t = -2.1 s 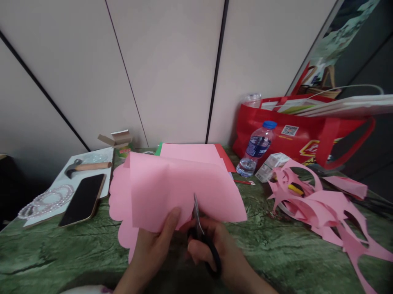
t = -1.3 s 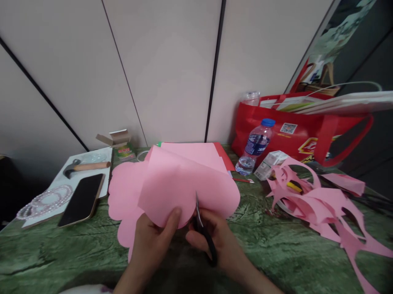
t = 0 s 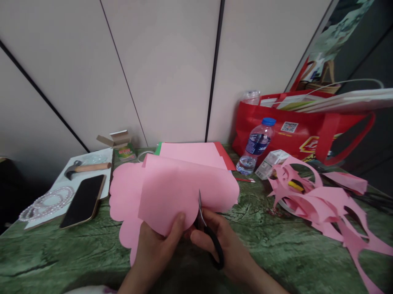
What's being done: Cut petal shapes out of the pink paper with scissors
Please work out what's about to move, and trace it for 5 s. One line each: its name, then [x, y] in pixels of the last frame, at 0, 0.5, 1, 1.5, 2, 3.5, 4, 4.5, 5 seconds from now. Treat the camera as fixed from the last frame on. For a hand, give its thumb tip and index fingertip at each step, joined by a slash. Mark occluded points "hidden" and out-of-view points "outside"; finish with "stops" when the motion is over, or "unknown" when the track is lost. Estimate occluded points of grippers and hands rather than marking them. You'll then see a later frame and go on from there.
left hand: [182, 213]/[180, 216] [181, 213]/[180, 215] [179, 214]/[177, 215] [179, 213]/[176, 222] [180, 212]/[176, 224] [177, 210]/[174, 218] [175, 207]/[176, 221] [183, 215]/[180, 222] [184, 215]/[182, 225]
right hand: [190, 236]/[190, 229] [189, 235]/[191, 231] [188, 235]/[188, 232] [188, 236]/[193, 234] [186, 234]/[192, 234] [188, 233]/[196, 238] [185, 235]/[193, 240] [183, 241]/[191, 233] [187, 241]/[195, 235]

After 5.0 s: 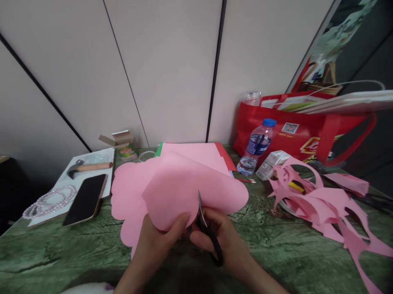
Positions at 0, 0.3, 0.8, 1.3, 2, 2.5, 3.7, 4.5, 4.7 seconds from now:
pink paper sheet: [188, 189] [187, 189] [188, 189] [188, 189] [188, 188] [189, 187] [196, 189] stops
left hand: [185, 214]/[183, 224] [186, 216]/[182, 220] [185, 214]/[181, 225] [186, 215]/[181, 231] [184, 212]/[178, 233] [183, 210]/[177, 230] [185, 208]/[175, 235] stops
right hand: [188, 239]/[196, 233] [187, 241]/[196, 235] [188, 238]/[195, 234] [188, 237]/[192, 234] [187, 237]/[193, 233] [188, 234]/[193, 234] [189, 230]/[192, 223] [189, 230]/[193, 226] [187, 233]/[194, 227]

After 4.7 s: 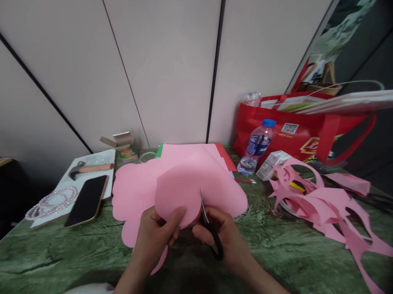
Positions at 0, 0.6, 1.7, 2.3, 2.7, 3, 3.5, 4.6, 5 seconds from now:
left hand: [184, 208]/[175, 236] [182, 206]/[172, 230] [178, 204]/[171, 225] [176, 200]/[175, 223] [183, 206]/[174, 236] [186, 208]/[175, 235] [186, 207]/[175, 241] [186, 208]/[174, 234] [185, 207]/[172, 231]
right hand: [188, 233]/[195, 228] [188, 233]/[195, 230] [189, 227]/[197, 233] [186, 231]/[195, 236] [185, 238]/[193, 232] [186, 238]/[195, 228] [190, 234]/[192, 226] [188, 235]/[195, 232] [189, 237]/[198, 231]

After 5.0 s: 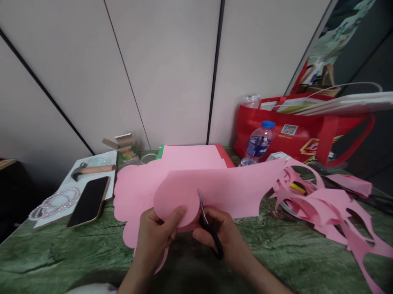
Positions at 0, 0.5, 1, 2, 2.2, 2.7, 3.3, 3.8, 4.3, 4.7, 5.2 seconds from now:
pink paper sheet: [195, 194] [196, 196] [195, 195] [193, 195] [193, 195] [191, 195] [190, 195] [189, 195] [188, 194] [183, 193] [185, 200]
left hand: [186, 208]/[173, 231] [187, 209]/[173, 234] [188, 210]/[174, 233] [186, 210]/[172, 234] [186, 210]/[173, 233] [183, 209]/[170, 228] [180, 207]/[170, 225] [179, 205]/[169, 223] [177, 205]/[168, 222] [178, 201]/[182, 227] [191, 212]/[191, 245]

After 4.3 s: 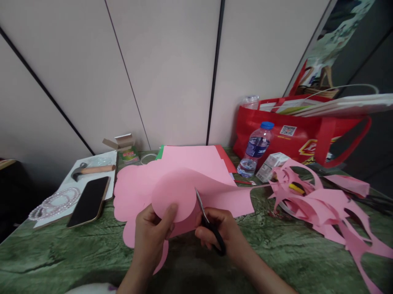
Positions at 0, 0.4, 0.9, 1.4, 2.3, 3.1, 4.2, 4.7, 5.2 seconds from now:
pink paper sheet: [187, 194] [183, 193] [185, 200] [184, 199] [184, 198] [181, 197] [179, 195] [181, 205] [180, 206]
left hand: [177, 204]/[168, 221] [177, 201]/[182, 227] [191, 212]/[191, 245] [192, 211]/[194, 247] [191, 212]/[190, 246] [188, 211]/[186, 242] [181, 207]/[180, 228] [192, 215]/[187, 242] [193, 215]/[189, 240]
right hand: [191, 229]/[198, 231] [188, 238]/[196, 238] [192, 232]/[199, 228] [192, 231]/[200, 227] [194, 231]/[198, 228] [191, 230]/[198, 228] [191, 229]/[198, 233] [190, 239]/[199, 230] [190, 238]/[198, 230]

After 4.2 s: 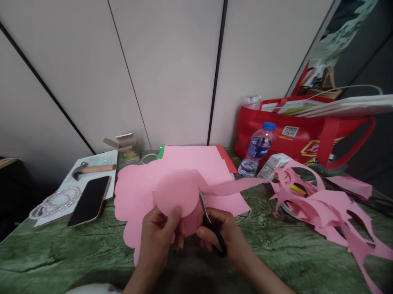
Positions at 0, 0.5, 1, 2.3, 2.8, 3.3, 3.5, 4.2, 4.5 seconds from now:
pink paper sheet: [181, 194] [182, 204] [182, 205] [182, 206] [182, 205] [181, 203] [181, 202] [178, 201] [182, 204]
left hand: [183, 206]/[182, 227] [193, 214]/[189, 242] [195, 215]/[191, 240] [195, 215]/[191, 242] [194, 214]/[190, 243] [193, 213]/[189, 245] [192, 212]/[188, 245] [189, 207]/[186, 242] [195, 213]/[192, 241]
right hand: [193, 228]/[200, 232] [192, 239]/[201, 230] [192, 237]/[200, 230] [192, 236]/[199, 229] [194, 234]/[200, 231] [194, 233]/[199, 230] [193, 231]/[198, 229] [189, 239]/[195, 236] [191, 239]/[197, 228]

